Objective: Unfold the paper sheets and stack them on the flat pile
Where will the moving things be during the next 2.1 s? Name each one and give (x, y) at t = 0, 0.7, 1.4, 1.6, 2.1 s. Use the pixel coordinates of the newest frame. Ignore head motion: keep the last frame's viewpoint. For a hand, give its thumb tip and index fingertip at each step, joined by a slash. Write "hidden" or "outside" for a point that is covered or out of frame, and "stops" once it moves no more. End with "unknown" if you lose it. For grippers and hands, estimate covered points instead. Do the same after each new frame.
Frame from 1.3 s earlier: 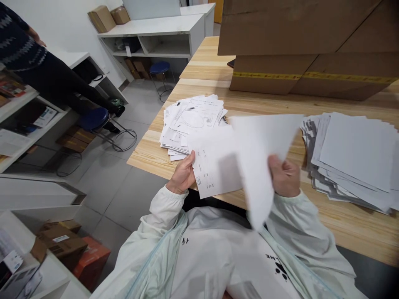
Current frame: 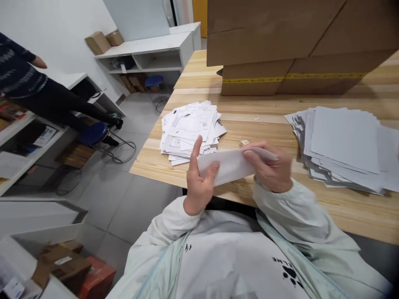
cream stapler: (244, 144) (244, 144) (250, 149) (241, 152) hidden
blank white paper sheet: (232, 164) (290, 197) (286, 199) (277, 194) (270, 194)
left hand: (220, 165)/(201, 141) (267, 191)/(272, 186) (261, 186)/(266, 178) (253, 182)/(258, 174) (248, 179)/(255, 173)
right hand: (246, 154)/(243, 155) (293, 165)/(293, 160) (251, 148)/(255, 147) (240, 145)/(242, 143) (228, 131)/(229, 132)

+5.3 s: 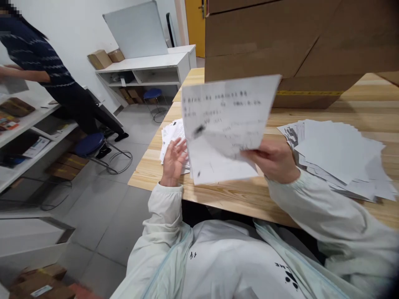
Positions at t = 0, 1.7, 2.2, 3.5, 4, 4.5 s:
handwritten sheet with ink blot: (226, 129) hidden (248, 160) (235, 181) (264, 173) (257, 183)
printed table form: hidden (227, 160) (212, 164) hidden hidden hidden
left hand: (173, 141)/(180, 140) (209, 154)/(219, 149) (210, 153)/(218, 150) (218, 177)/(199, 173) (219, 189)/(203, 164) (230, 182)/(225, 174)

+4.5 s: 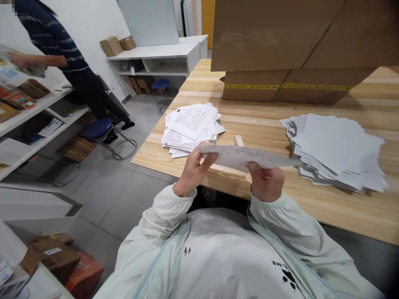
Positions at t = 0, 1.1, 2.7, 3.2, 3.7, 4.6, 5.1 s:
handwritten sheet with ink blot: (246, 158) (274, 190) hidden (344, 151) (328, 140) stops
sheet with typed paragraphs: (195, 120) (195, 120) (195, 120) (195, 120) (199, 115) (204, 129) (203, 132)
left hand: (220, 153)/(218, 149) (249, 180)/(253, 174) (287, 148)/(290, 137) (317, 154)/(314, 143) (208, 134)/(208, 125) (207, 155)/(208, 151) (208, 158)/(205, 148)
right hand: (249, 163)/(247, 158) (299, 169)/(294, 159) unknown

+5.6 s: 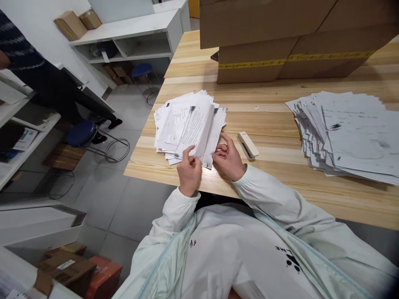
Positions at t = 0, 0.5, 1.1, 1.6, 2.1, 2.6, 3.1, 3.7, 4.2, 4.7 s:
sheet with typed paragraphs: (198, 130) (156, 131) (218, 140) (239, 185) (245, 149) (232, 165) (227, 164) (225, 153) (286, 195) (285, 184)
dark smudged photocopy sheet: (215, 137) (199, 141) (188, 145) (207, 163) (198, 159) (193, 161) hidden hidden hidden hidden
left hand: (196, 159)/(194, 148) (167, 163)/(159, 154) (202, 162)/(202, 158) (192, 157)/(197, 153) (185, 152)/(191, 146) (194, 152)/(202, 148) (202, 156)/(211, 152) (211, 167)/(213, 165) (271, 200)/(241, 168) (272, 192)/(274, 177)
right hand: (211, 155)/(218, 134) (215, 156)/(207, 151) (224, 148)/(221, 149) (240, 176)/(231, 176) (253, 153)/(247, 150) (244, 161)/(239, 164) (239, 163)/(239, 156) (240, 163)/(235, 153) (303, 186)/(307, 165) (302, 174)/(306, 156)

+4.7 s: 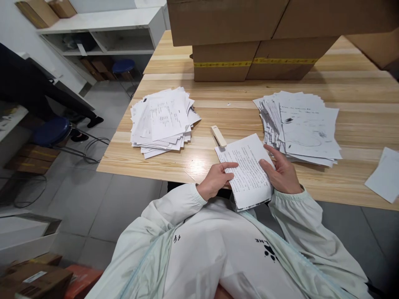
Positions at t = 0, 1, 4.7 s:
sheet with typed paragraphs: (247, 171) (257, 175) (298, 124)
left hand: (235, 178)/(239, 166) (234, 175)/(237, 164) (129, 124)/(135, 122)
right hand: (260, 161)/(265, 146) (203, 124)/(201, 123) (196, 127)/(195, 131)

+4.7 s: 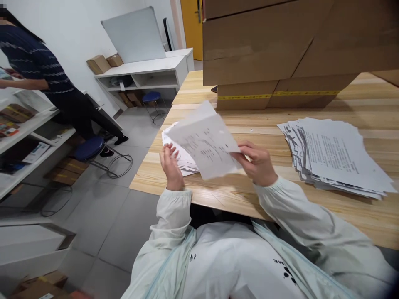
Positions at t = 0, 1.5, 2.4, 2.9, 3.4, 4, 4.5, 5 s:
sheet with sparse columns of writing: (206, 141) (307, 133) (239, 169) (232, 172) (285, 206) (290, 204) (288, 203) (287, 212)
left hand: (168, 147)/(172, 145) (203, 159)/(212, 155) (213, 171)/(215, 165) (211, 169)/(217, 164) (237, 183)/(222, 161) (274, 202)/(272, 193) (270, 201)/(271, 189) (269, 201)/(272, 189)
right hand: (231, 153)/(229, 156) (288, 157)/(281, 160) (242, 184)/(239, 177) (236, 182)/(233, 176) (300, 206)/(295, 207) (300, 202)/(292, 203) (277, 151)/(268, 146) (227, 153)/(225, 147)

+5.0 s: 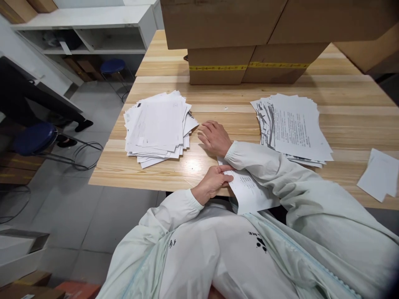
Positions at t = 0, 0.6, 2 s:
sheet with sparse columns of writing: (249, 189) (278, 174) (288, 125)
left hand: (236, 180)/(239, 169) (254, 189)/(275, 185) (151, 135)/(150, 128)
right hand: (199, 136)/(197, 129) (305, 185)/(294, 186) (186, 143)/(180, 143)

